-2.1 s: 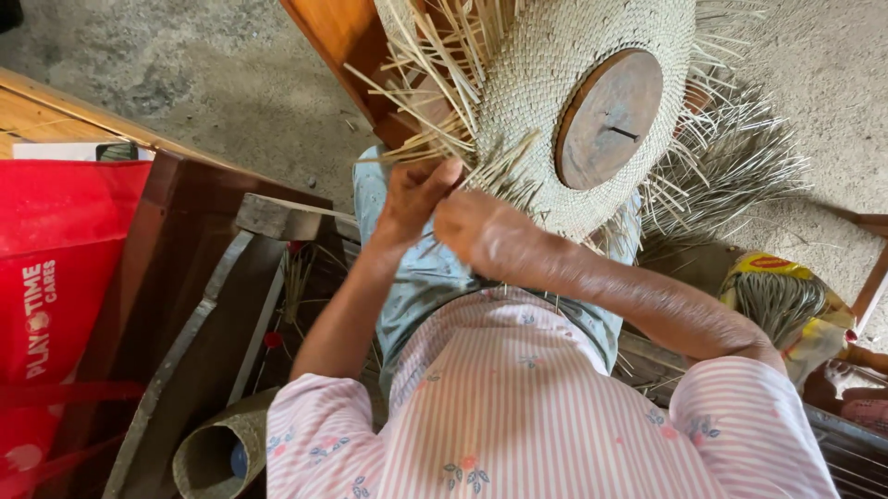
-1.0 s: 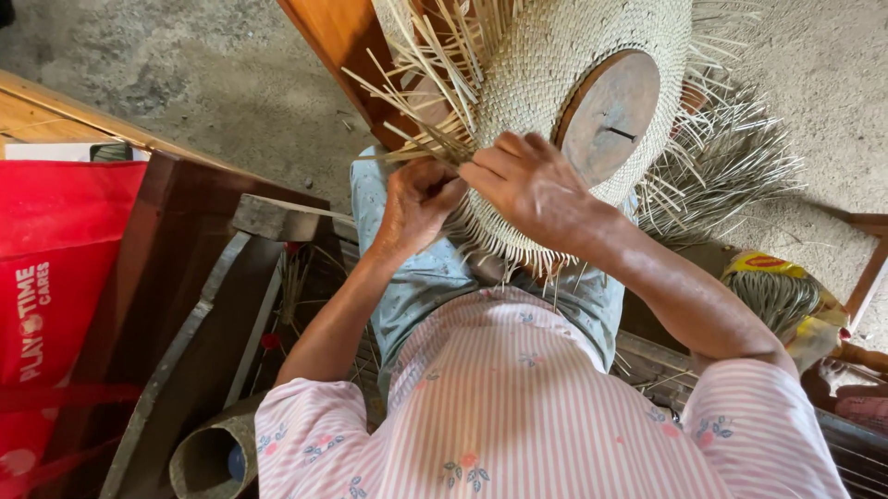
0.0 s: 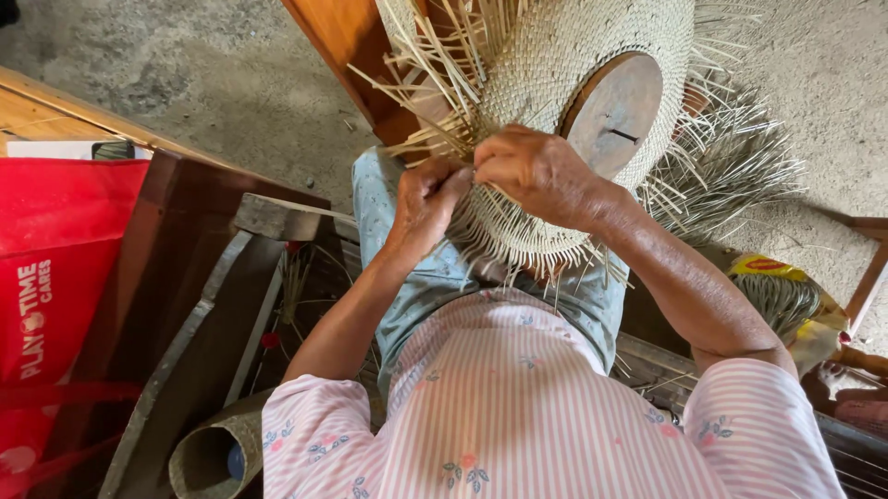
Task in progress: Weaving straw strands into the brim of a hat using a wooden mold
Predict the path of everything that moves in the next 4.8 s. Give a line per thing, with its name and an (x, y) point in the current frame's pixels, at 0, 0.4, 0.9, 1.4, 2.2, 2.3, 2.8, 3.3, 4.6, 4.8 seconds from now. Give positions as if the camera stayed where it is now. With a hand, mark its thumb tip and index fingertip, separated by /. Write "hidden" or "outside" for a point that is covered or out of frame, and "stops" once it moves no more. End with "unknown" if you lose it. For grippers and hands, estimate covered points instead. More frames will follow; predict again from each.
left hand: (467, 173)/(470, 178) (476, 175)/(471, 186) (473, 172)/(470, 179) (485, 161)/(480, 165) (478, 173)/(463, 169) (472, 173)/(465, 172) (469, 166)/(461, 172) (469, 182)/(470, 173) (462, 176)/(463, 170) (462, 173)/(463, 178)
right hand: (479, 174)/(478, 180) (475, 146)/(474, 157) (459, 150)/(462, 154) (497, 193)/(515, 204) (486, 162)/(476, 156) (486, 174)/(468, 159) (475, 193)/(477, 210) (458, 193)/(482, 201) (460, 151)/(456, 158) (455, 145)/(456, 152)

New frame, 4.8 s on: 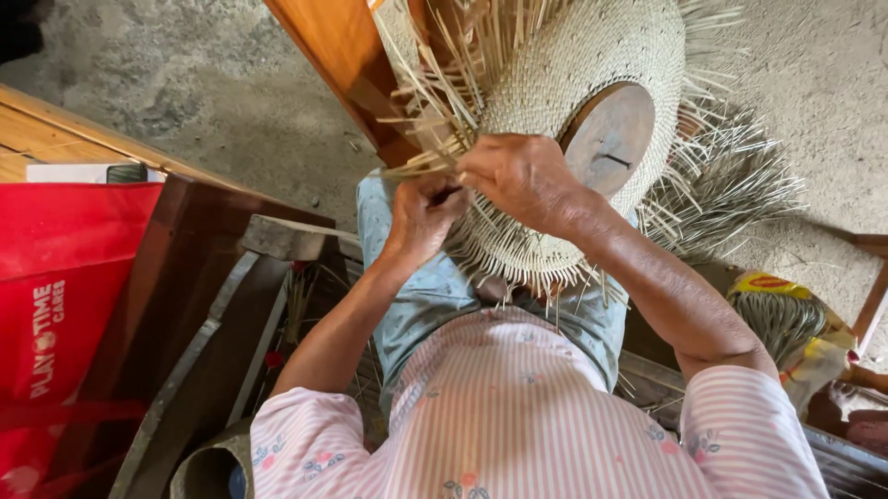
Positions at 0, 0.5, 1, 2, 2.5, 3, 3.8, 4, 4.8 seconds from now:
left hand: (464, 195)/(465, 200) (471, 190)/(474, 194) (484, 185)/(483, 183) (484, 177)/(467, 179) (492, 183)/(480, 185) (470, 181)/(465, 178) (459, 189)/(464, 182) (460, 187)/(459, 185) (470, 181)/(470, 183)
right hand: (457, 169)/(458, 176) (483, 183)/(478, 192) (478, 172)/(471, 170) (496, 195)/(487, 202) (479, 181)/(464, 171) (457, 222)/(456, 214) (478, 188)/(480, 193) (499, 152)/(493, 153) (479, 188)/(474, 200)

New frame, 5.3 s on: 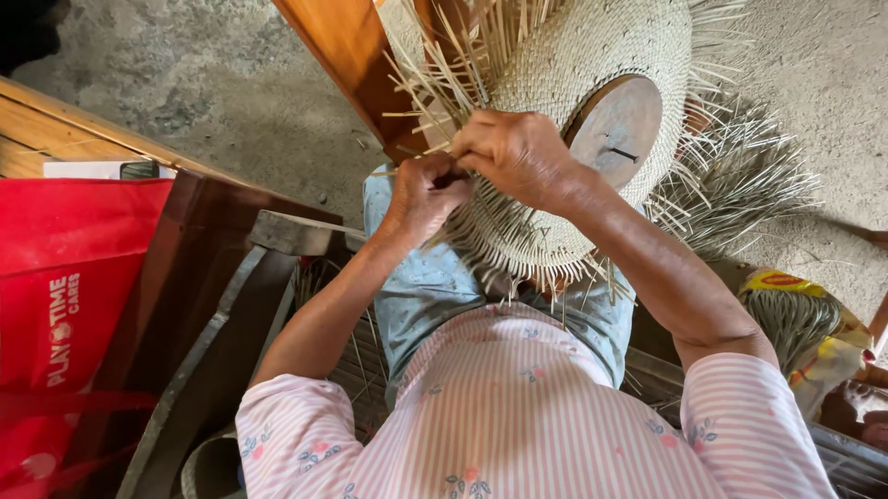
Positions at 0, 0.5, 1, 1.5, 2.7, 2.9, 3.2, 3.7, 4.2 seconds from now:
left hand: (465, 183)/(467, 180) (473, 174)/(470, 177) (473, 181)/(473, 181) (478, 180)/(481, 183) (480, 175)/(462, 181) (482, 182)/(465, 185) (484, 186)/(465, 190) (491, 209)/(479, 210) (493, 201)/(476, 201)
right hand: (457, 158)/(461, 161) (482, 180)/(477, 186) (471, 172)/(494, 169) (466, 146)/(473, 159) (588, 177)/(596, 192) (607, 142)/(600, 179) (627, 133)/(603, 173) (622, 131)/(610, 161) (498, 224)/(490, 214)

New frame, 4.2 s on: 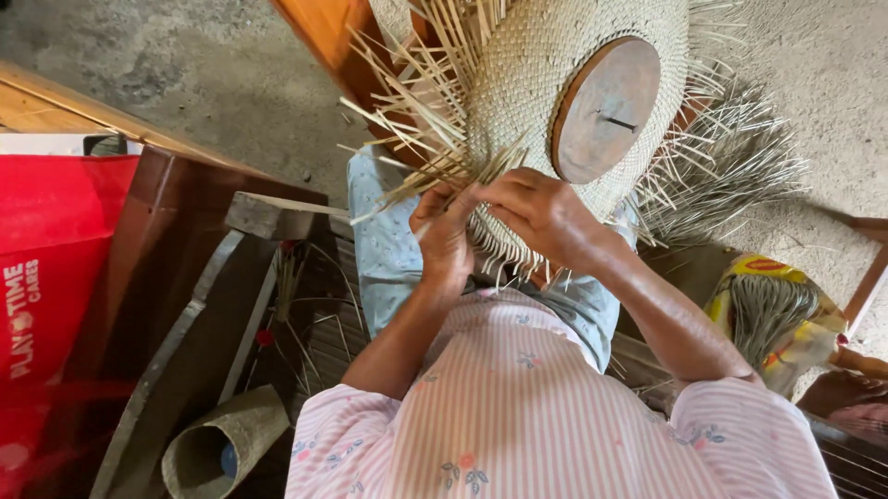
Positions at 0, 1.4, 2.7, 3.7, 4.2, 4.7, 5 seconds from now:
left hand: (485, 183)/(467, 183) (474, 194)/(473, 189) (469, 187)/(471, 180) (465, 176)/(471, 180) (470, 181)/(460, 192) (469, 178)/(464, 188) (476, 175)/(465, 179)
right hand: (490, 209)/(482, 199) (463, 211)/(468, 209) (467, 192)/(476, 196) (476, 185)/(477, 194) (469, 155)/(467, 166) (459, 162)/(462, 164) (496, 193)/(489, 200)

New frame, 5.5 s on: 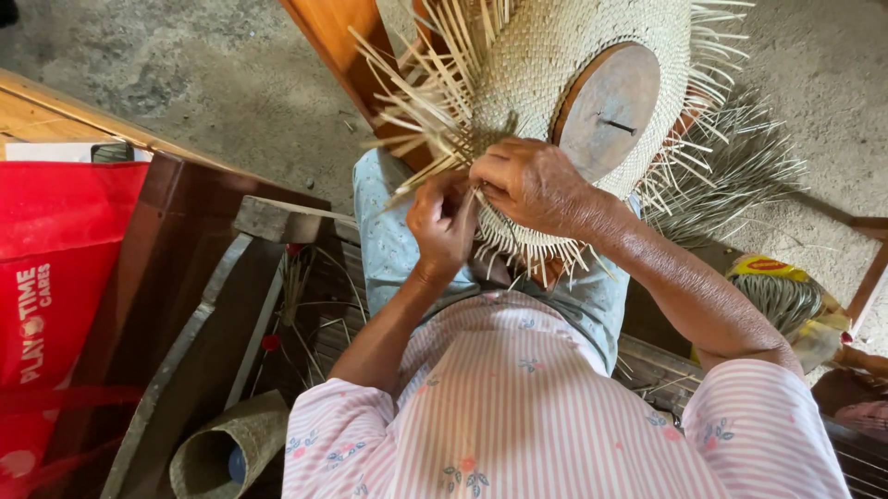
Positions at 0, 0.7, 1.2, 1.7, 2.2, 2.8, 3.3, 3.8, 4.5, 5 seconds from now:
left hand: (475, 183)/(463, 178) (474, 187)/(472, 188) (461, 189)/(463, 181) (461, 190)/(459, 193) (460, 181)/(462, 178) (470, 175)/(471, 185) (466, 175)/(466, 183) (486, 158)/(478, 163) (472, 172)/(456, 173) (466, 178)/(471, 168)
right hand: (477, 187)/(480, 181) (465, 202)/(475, 203) (480, 183)/(481, 185) (471, 173)/(466, 174) (471, 177)/(468, 186) (475, 180)/(472, 185) (462, 164)/(467, 158) (489, 192)/(499, 202) (471, 193)/(483, 189) (453, 203)/(472, 198)

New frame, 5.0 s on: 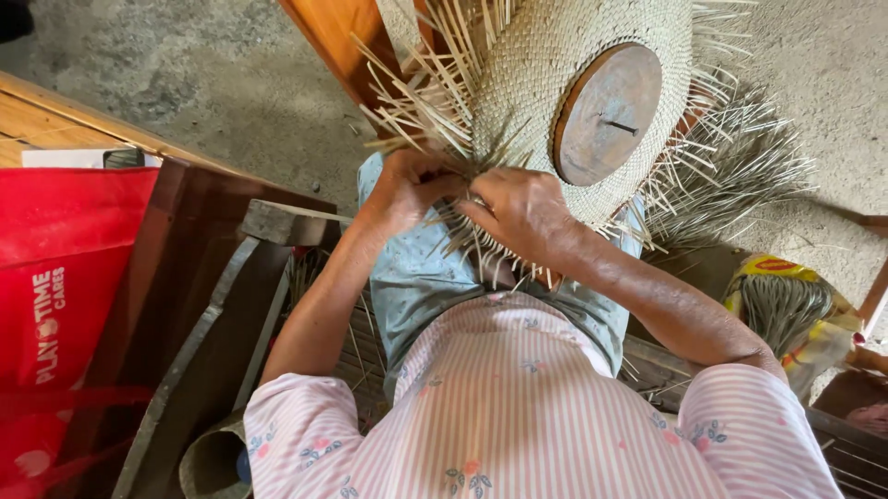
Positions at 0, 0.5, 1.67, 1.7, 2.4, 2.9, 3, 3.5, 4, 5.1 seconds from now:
left hand: (470, 180)/(475, 170) (466, 178)/(462, 171) (469, 176)/(467, 178) (471, 173)/(469, 175) (473, 177)/(464, 183) (477, 171)/(469, 179) (472, 171)/(460, 182) (481, 161)/(466, 164) (474, 173)/(466, 165) (463, 176)/(468, 167)
right hand: (457, 205)/(477, 199) (483, 176)/(487, 186) (464, 162)/(468, 165) (466, 162)/(469, 163) (473, 162)/(488, 169) (465, 148)/(480, 160) (479, 179)/(509, 184) (493, 176)/(488, 179) (476, 177)/(467, 171) (466, 181)/(475, 184)

